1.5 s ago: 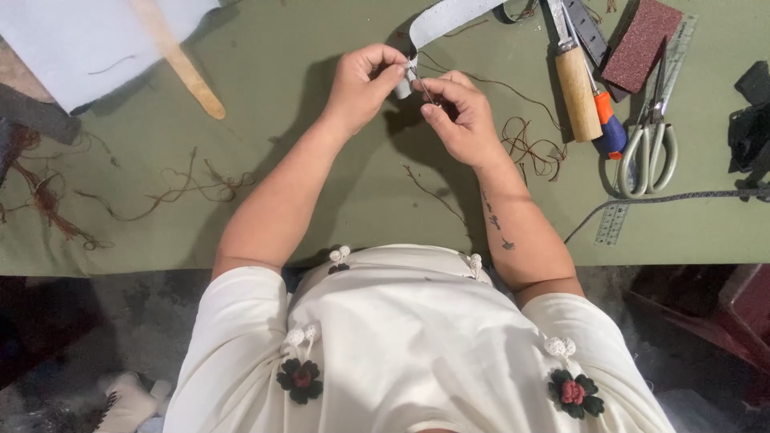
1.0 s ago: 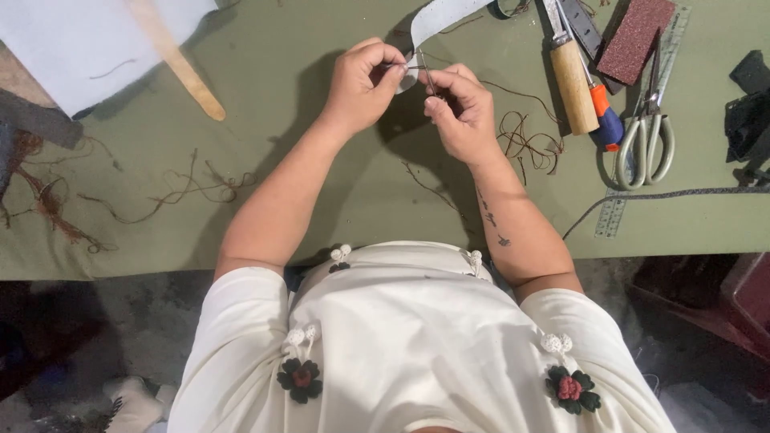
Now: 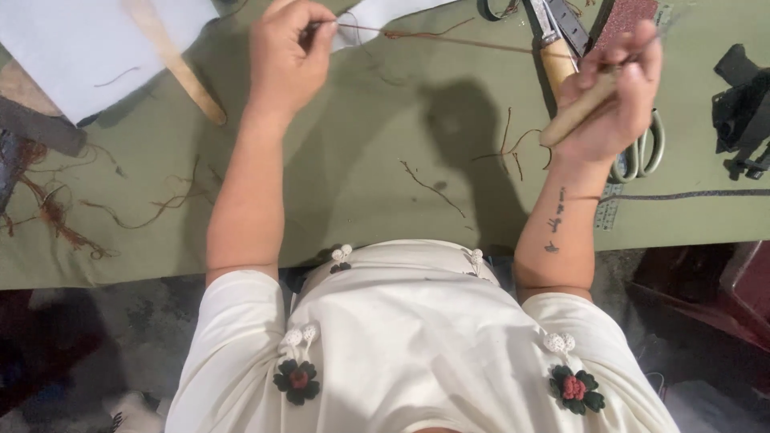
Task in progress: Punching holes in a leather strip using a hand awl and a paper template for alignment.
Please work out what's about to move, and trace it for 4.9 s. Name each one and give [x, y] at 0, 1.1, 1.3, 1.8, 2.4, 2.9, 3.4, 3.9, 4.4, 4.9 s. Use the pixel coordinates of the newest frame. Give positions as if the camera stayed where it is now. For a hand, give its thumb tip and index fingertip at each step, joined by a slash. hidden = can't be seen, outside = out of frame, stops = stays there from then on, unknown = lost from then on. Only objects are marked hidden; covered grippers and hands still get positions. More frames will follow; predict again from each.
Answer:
black and grey leather strip: [383, 10] [252, 56] [227, 65] [323, 67] [428, 103] [339, 82] [316, 97] [315, 92] [311, 95] [307, 97]
wooden-handled awl: [596, 96] [623, 105] [475, 101] [447, 108] [509, 82] [507, 82] [493, 81] [485, 72] [434, 72] [423, 86]
long brown stitching thread: [463, 42] [262, 139] stops
right hand: [625, 63]/[640, 29] [679, 60]/[663, 43] [475, 58]/[469, 31] [426, 82]/[430, 77] [519, 34]/[536, 14] [503, 42]/[514, 36] [488, 41]/[496, 38] [468, 53]/[496, 20] [431, 80]/[434, 45] [421, 96]/[418, 73]

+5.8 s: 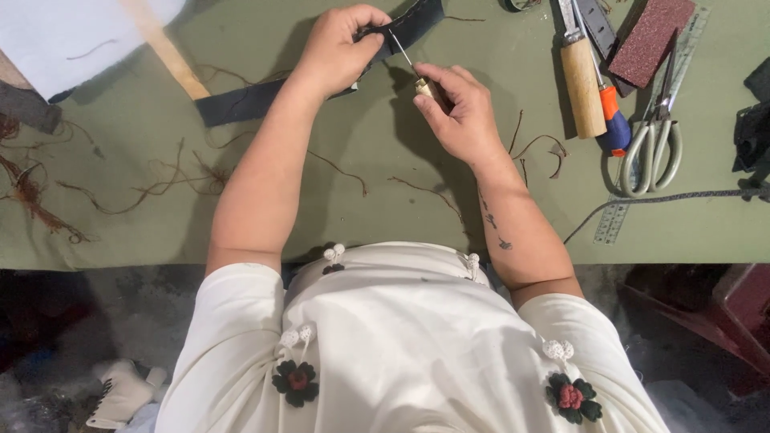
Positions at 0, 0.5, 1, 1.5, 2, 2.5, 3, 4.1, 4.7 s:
black and grey leather strip: [286, 93] [287, 93] [287, 93] [307, 88] [317, 86] [312, 90] [343, 72] [380, 102] [384, 106]
wooden-handled awl: [422, 87] [422, 88] [420, 88] [424, 89] [421, 88] [452, 72] [469, 67] [441, 71] [435, 77]
long brown stitching thread: [241, 135] [241, 135] [241, 135] [241, 135] [241, 135] [241, 135] [308, 53] [198, 124] [199, 127]
left hand: [376, 37]/[391, 33] [376, 42]/[393, 39] [385, 36]/[395, 30] [393, 35]/[397, 41] [399, 39]/[403, 46] [403, 60]/[401, 24] [144, 94]/[148, 74] [413, 25]/[417, 30] [406, 10]/[412, 11]
right hand: [418, 96]/[417, 68] [419, 97]/[416, 69] [419, 96]/[416, 71] [422, 99]/[416, 68] [418, 99]/[416, 65] [442, 76]/[443, 50] [463, 75]/[465, 51] [437, 77]/[438, 45] [430, 82]/[430, 51]

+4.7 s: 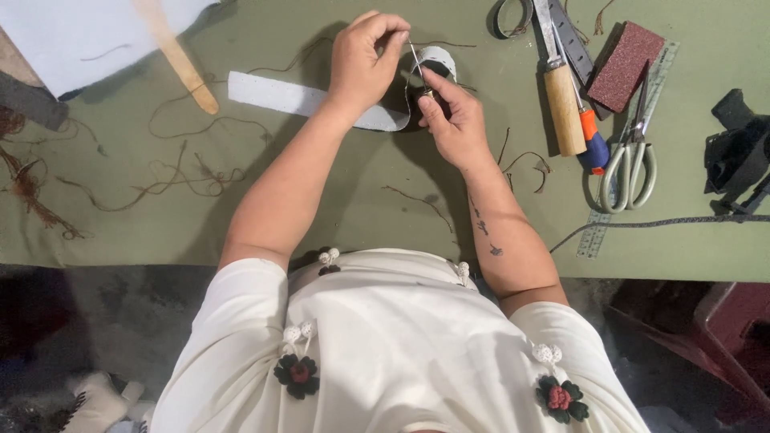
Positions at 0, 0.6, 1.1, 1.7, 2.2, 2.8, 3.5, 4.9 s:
black and grey leather strip: [379, 118] [386, 113] [372, 110] [349, 117] [341, 118] [386, 103] [381, 110] [386, 112]
wooden-handled awl: [427, 94] [449, 83] [450, 80] [446, 80] [445, 85] [443, 111] [444, 119] [440, 101]
long brown stitching thread: [205, 126] [334, 76] [239, 90] [265, 97] stops
left hand: [403, 32]/[408, 33] [251, 99]/[259, 85] outside [414, 69]/[432, 37] [431, 54]/[430, 53] [417, 43]/[417, 53] [417, 53]/[413, 59] [423, 52]/[418, 59]
right hand: [422, 98]/[423, 70] [445, 83]/[446, 58] [445, 81]/[447, 56] [440, 81]/[440, 58] [439, 86]/[439, 61] [441, 100]/[430, 56] [444, 111]/[424, 62] [432, 100]/[429, 66]

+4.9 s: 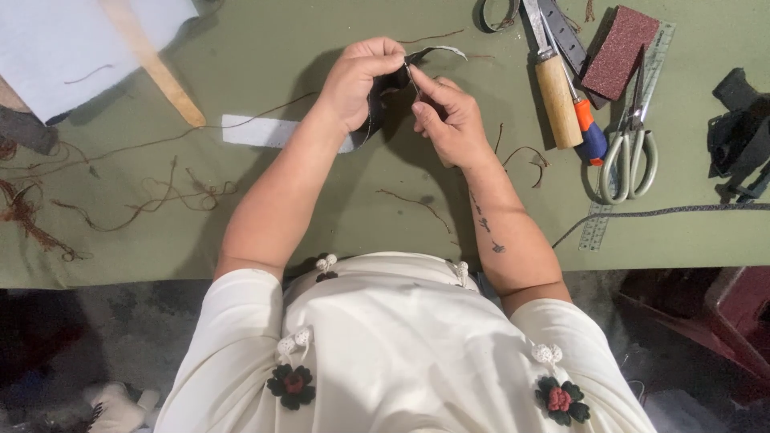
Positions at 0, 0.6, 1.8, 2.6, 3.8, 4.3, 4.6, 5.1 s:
black and grey leather strip: [371, 120] [374, 119] [369, 122] [380, 128] [349, 95] [259, 63] [293, 66] [353, 72]
wooden-handled awl: [425, 106] [425, 104] [434, 101] [432, 97] [506, 89] [605, 96] [679, 145] [721, 172]
long brown stitching thread: [223, 126] [223, 126] [218, 124] [220, 125] [415, 22] [360, 79] [366, 113] [311, 171]
left hand: [404, 58]/[399, 65] [405, 59]/[404, 70] [402, 55]/[396, 67] [400, 61]/[392, 74] outside/[270, 1] outside unknown
right hand: [417, 105]/[411, 71] [415, 105]/[414, 72] [424, 101]/[420, 84] [424, 101]/[433, 55] [521, 61]/[557, 25] [641, 76]/[675, 57] [729, 130]/[751, 121] outside

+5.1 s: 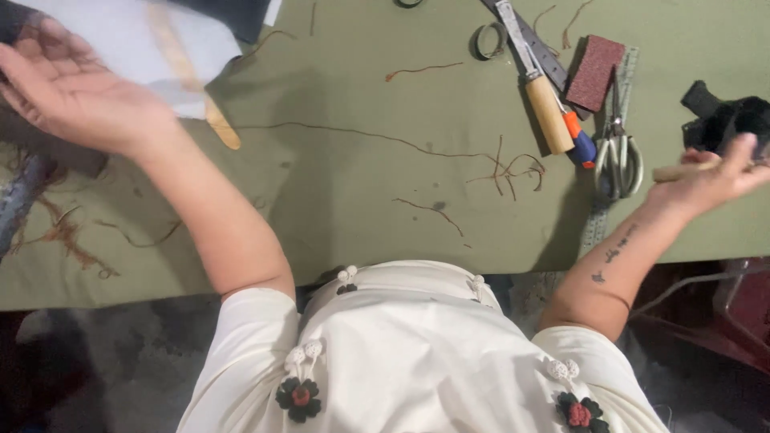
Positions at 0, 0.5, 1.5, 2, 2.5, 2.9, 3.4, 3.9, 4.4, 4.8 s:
black and grey leather strip: [374, 94] [430, 95] [451, 90] [459, 95] [434, 94] [441, 95] [463, 100] [429, 98] [438, 89] [441, 98]
wooden-handled awl: [698, 170] [460, 125] [459, 125] [461, 140] [566, 112] [540, 96] [426, 111] [446, 112] [464, 101] [471, 103]
long brown stitching thread: [385, 137] [385, 137] [385, 137] [385, 137] [498, 111] [487, 106] [454, 72] stops
left hand: [4, 55]/[9, 44] [445, 114]/[441, 121] [400, 66]/[392, 67] [404, 77]/[396, 77] [375, 65]/[368, 67] [386, 72]/[384, 68] [394, 80]/[368, 54] [401, 89]/[367, 45] [401, 83]/[392, 52] [410, 89]/[406, 61]
right hand: [750, 139]/[762, 142] [432, 137]/[457, 63] [428, 124]/[444, 91] [445, 119]/[454, 125] [597, 77]/[629, 63] [529, 74]/[559, 48] [394, 121]/[434, 60] [420, 107]/[423, 92] [442, 95]/[455, 64] [457, 103]/[450, 83]

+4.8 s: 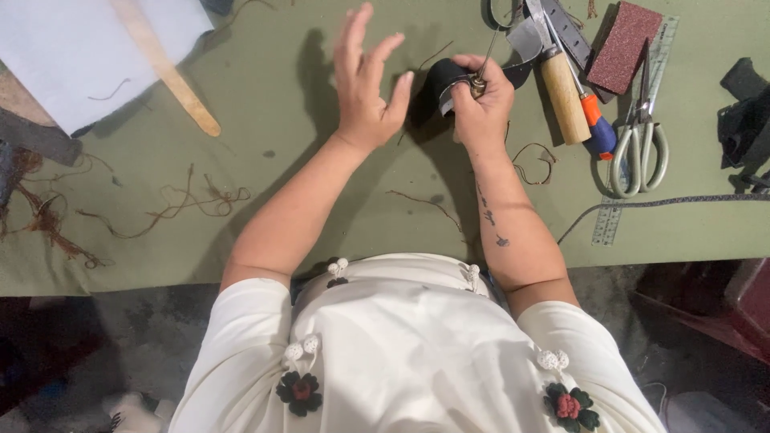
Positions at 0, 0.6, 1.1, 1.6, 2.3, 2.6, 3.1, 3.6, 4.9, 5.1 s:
black and grey leather strip: [443, 79] [439, 92] [424, 78] [432, 70] [431, 68] [431, 66] [432, 67] [433, 72] [453, 63] [449, 65]
wooden-handled awl: [476, 85] [465, 89] [473, 79] [411, 106] [409, 104] [409, 103] [410, 105] [409, 106] [419, 100] [417, 99]
left hand: [406, 72]/[402, 38] [416, 84]/[420, 83] [371, 70]/[369, 61] [384, 63]/[379, 67] [382, 60]/[391, 50] [382, 60]/[391, 53] [384, 63]/[393, 54] [385, 53]/[391, 47] [394, 73]/[394, 75] [388, 58]/[394, 69]
right hand: [461, 85]/[454, 62] [439, 80]/[441, 74] [461, 81]/[474, 45] [408, 117]/[400, 80] [410, 112]/[402, 78] [409, 112]/[401, 78] [407, 110]/[403, 78] [407, 110]/[401, 77] [409, 102]/[414, 68] [411, 102]/[414, 69]

